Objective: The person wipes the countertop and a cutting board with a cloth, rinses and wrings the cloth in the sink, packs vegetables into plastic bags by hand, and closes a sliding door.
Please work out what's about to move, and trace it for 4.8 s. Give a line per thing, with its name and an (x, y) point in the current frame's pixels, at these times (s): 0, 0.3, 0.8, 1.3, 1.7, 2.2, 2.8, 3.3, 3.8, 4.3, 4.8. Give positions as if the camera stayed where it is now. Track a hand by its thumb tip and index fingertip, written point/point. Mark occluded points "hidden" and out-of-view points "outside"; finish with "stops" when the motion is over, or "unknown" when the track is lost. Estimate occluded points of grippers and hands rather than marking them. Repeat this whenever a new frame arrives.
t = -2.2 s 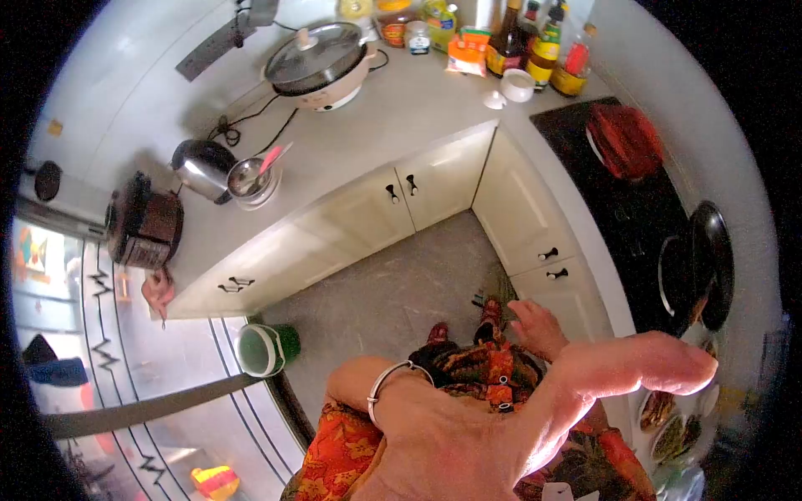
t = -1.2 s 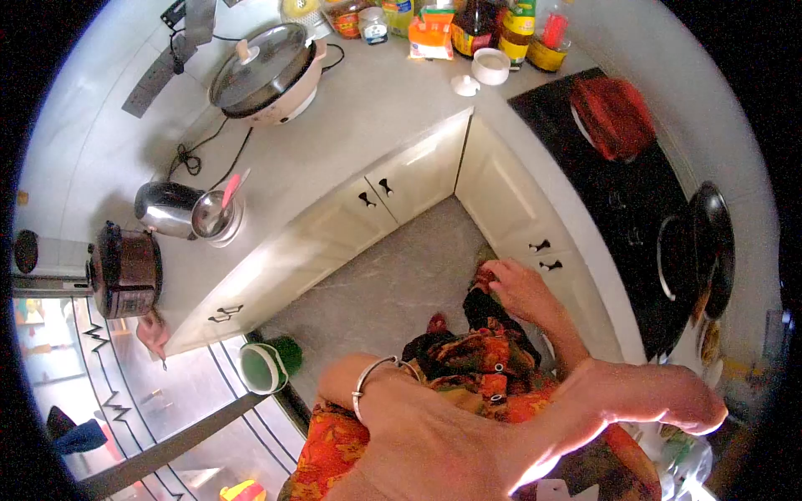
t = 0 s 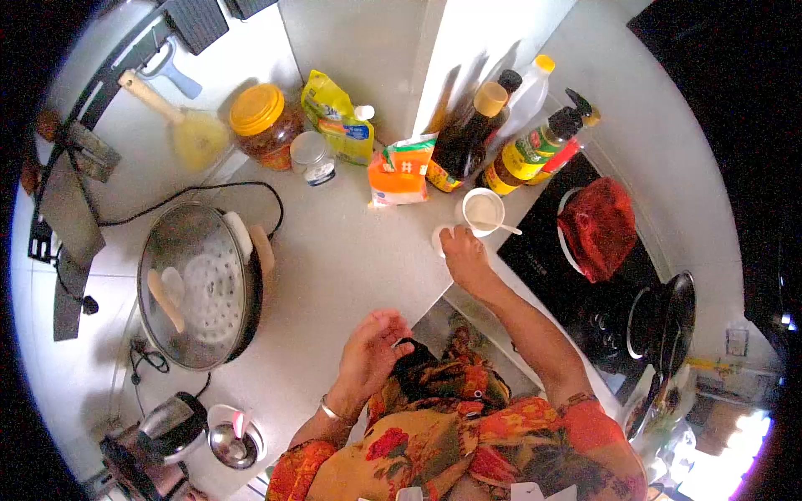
small white jar lid: (442, 239) (441, 241) (475, 206) (482, 208) (480, 209) (482, 211) (482, 211) (482, 211) hidden hidden hidden
left hand: (381, 320)/(395, 315) (370, 304)/(380, 302) (360, 304)/(369, 302) (360, 307)/(368, 304) (364, 307)/(371, 304) (418, 302)/(433, 304) (544, 410)/(551, 413) (584, 470)/(584, 464) (609, 464)/(614, 452) (631, 475)/(635, 465) (648, 471)/(650, 463)
right hand: (452, 247)/(452, 241) (450, 240)/(452, 236) (478, 213)/(487, 210) (487, 212)/(493, 207) (486, 210)/(493, 197) (512, 359)/(519, 342) (511, 452)/(513, 449) (531, 480)/(533, 475) (580, 483)/(581, 479) (653, 484)/(658, 480) (676, 453)/(687, 446)

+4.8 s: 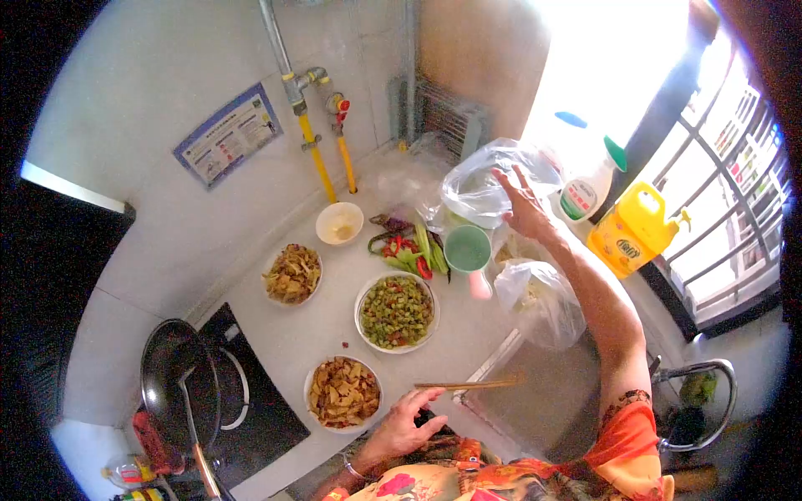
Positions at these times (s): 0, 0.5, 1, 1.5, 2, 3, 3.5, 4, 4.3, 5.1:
clear plastic bag with green vegetables: (494, 185) (497, 150) (502, 151) (480, 156) (488, 181) (494, 178) (494, 178) (494, 178) (494, 178) (575, 128)
green cup with pink handle: (467, 249) (467, 249) (467, 249) (467, 249) (461, 296) (468, 294) (475, 286) stops
left hand: (446, 420)/(440, 391) (448, 400)/(448, 374) (468, 412)/(468, 384) (478, 343)/(457, 338) (466, 322)/(467, 328) (477, 312)/(474, 324) (473, 306)/(478, 317) (472, 310)/(479, 324) (472, 316)/(475, 327) (489, 335)/(490, 333)
right hand: (505, 214)/(495, 178) (546, 142)/(543, 138) (535, 118)/(534, 111) (513, 129)/(510, 121) (537, 196)/(521, 155) (492, 352)/(493, 318) (502, 338)/(491, 311) (509, 335)/(512, 295) (522, 208)/(543, 172) (642, 117)/(648, 81)

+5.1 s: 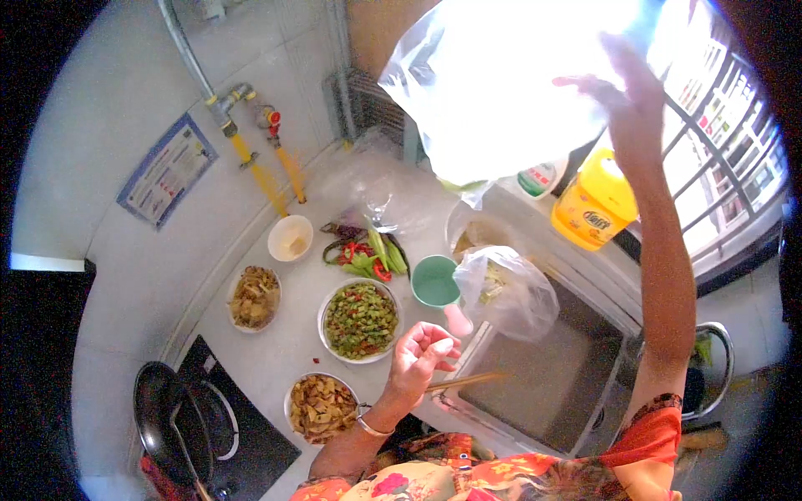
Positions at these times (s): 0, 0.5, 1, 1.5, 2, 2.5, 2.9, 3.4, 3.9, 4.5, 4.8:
clear plastic bag with green vegetables: (501, 100) (691, 337) (651, 349) (504, 317) (513, 286) (577, 256) (584, 250) (529, 229) (462, 170) (431, 168) (433, 183)
left hand: (447, 341)/(448, 338) (570, 352)/(598, 360) (575, 408)/(585, 359) (571, 365)/(571, 350) (543, 360)/(550, 343) (573, 352)/(580, 329) (559, 356)/(568, 332) (534, 326)/(533, 290) (488, 228)/(471, 189) (354, 213)/(331, 215) (353, 192)/(317, 203)
right hand: (589, 74)/(592, 31) (741, 341)/(777, 266) (726, 362)/(745, 285) (671, 382)/(686, 252) (540, 423)/(558, 372) (531, 387)/(553, 347) (621, 300)/(603, 289) (492, 386)/(492, 264) (479, 204)/(476, 151) (424, 173)/(439, 156) (424, 203)/(443, 169)

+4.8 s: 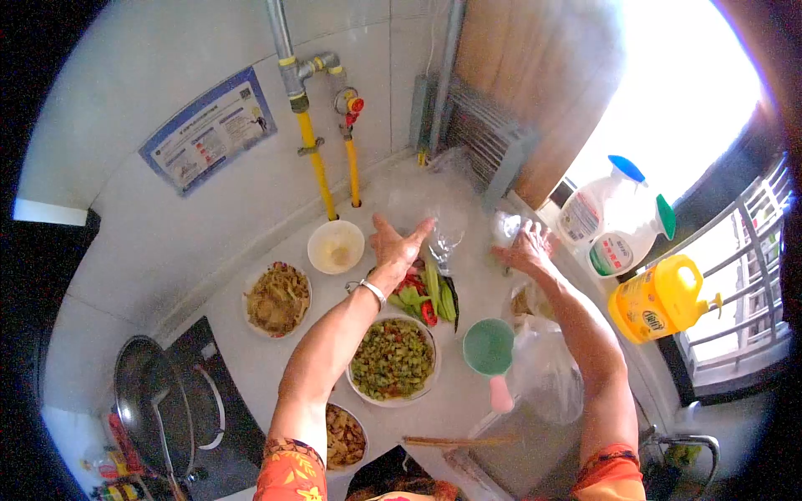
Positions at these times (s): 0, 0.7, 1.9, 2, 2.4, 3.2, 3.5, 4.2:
clear plastic bag with green vegetables: (508, 233) (503, 252) (520, 239) stops
empty clear plastic bag: (429, 203) (445, 225) (692, 452) (689, 454) (698, 457) (668, 451) (658, 447) outside
left hand: (427, 222)/(379, 218) (398, 155)/(413, 161) unknown
right hand: (497, 254)/(524, 222) (510, 268)/(535, 212) unknown

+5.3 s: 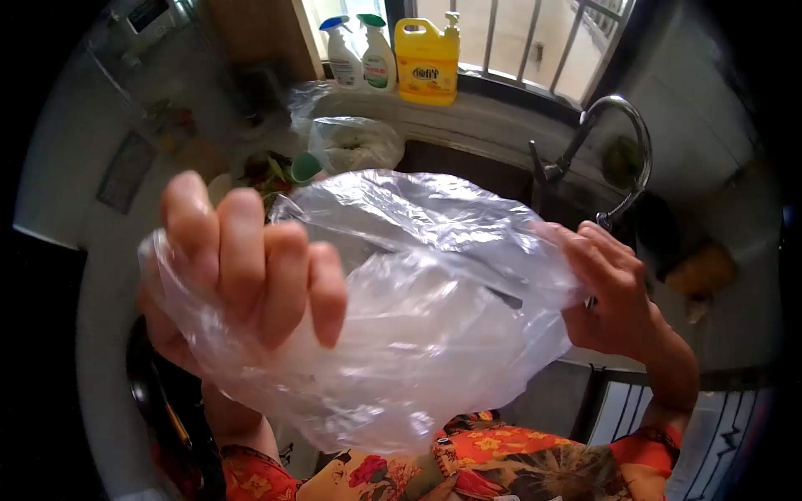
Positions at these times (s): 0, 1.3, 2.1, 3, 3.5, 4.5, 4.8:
empty clear plastic bag: (445, 232) (218, 52) (255, 112) (174, 160) stops
empty clear plastic bag: (363, 351) (175, 328) (188, 272) (191, 272) (265, 269) (285, 253) (282, 247)
left hand: (160, 220)/(196, 280) (143, 350)/(142, 336) (149, 299)/(152, 283) (164, 278)/(168, 267) (255, 291)/(250, 268) (253, 287)/(262, 282) (266, 290)/(273, 284)
right hand: (575, 270)/(546, 227) (260, 33)/(258, 19) (270, 103)/(285, 99) (207, 264)/(186, 237) (268, 202)/(259, 208) (289, 198)/(282, 184) (272, 168)/(252, 188)

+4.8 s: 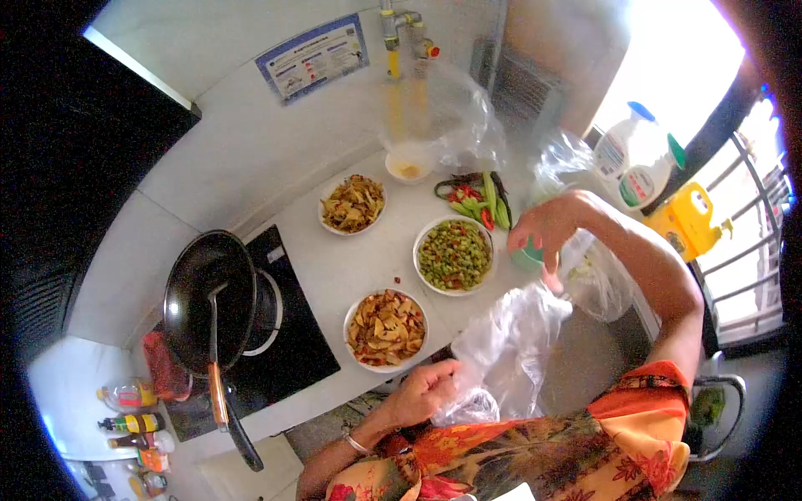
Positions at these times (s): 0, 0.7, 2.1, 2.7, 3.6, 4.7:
empty clear plastic bag: (439, 123) (480, 101) (478, 125) stops
empty clear plastic bag: (501, 353) (486, 310) (482, 361) (477, 459) (478, 458) (426, 403)
small round purple eggplant: (464, 170) (464, 170) (474, 218) (472, 399) (469, 421) (461, 415)
left hand: (455, 384)/(463, 377) (458, 352)/(466, 338) (466, 377)/(460, 360) (457, 415)/(476, 392) (468, 424)/(461, 417) (479, 431)/(446, 397)
right hand: (546, 259)/(499, 245) (469, 140)/(466, 111) (486, 247)/(475, 199) (489, 422)/(499, 365) (516, 416)/(519, 409) (492, 416)/(508, 424)

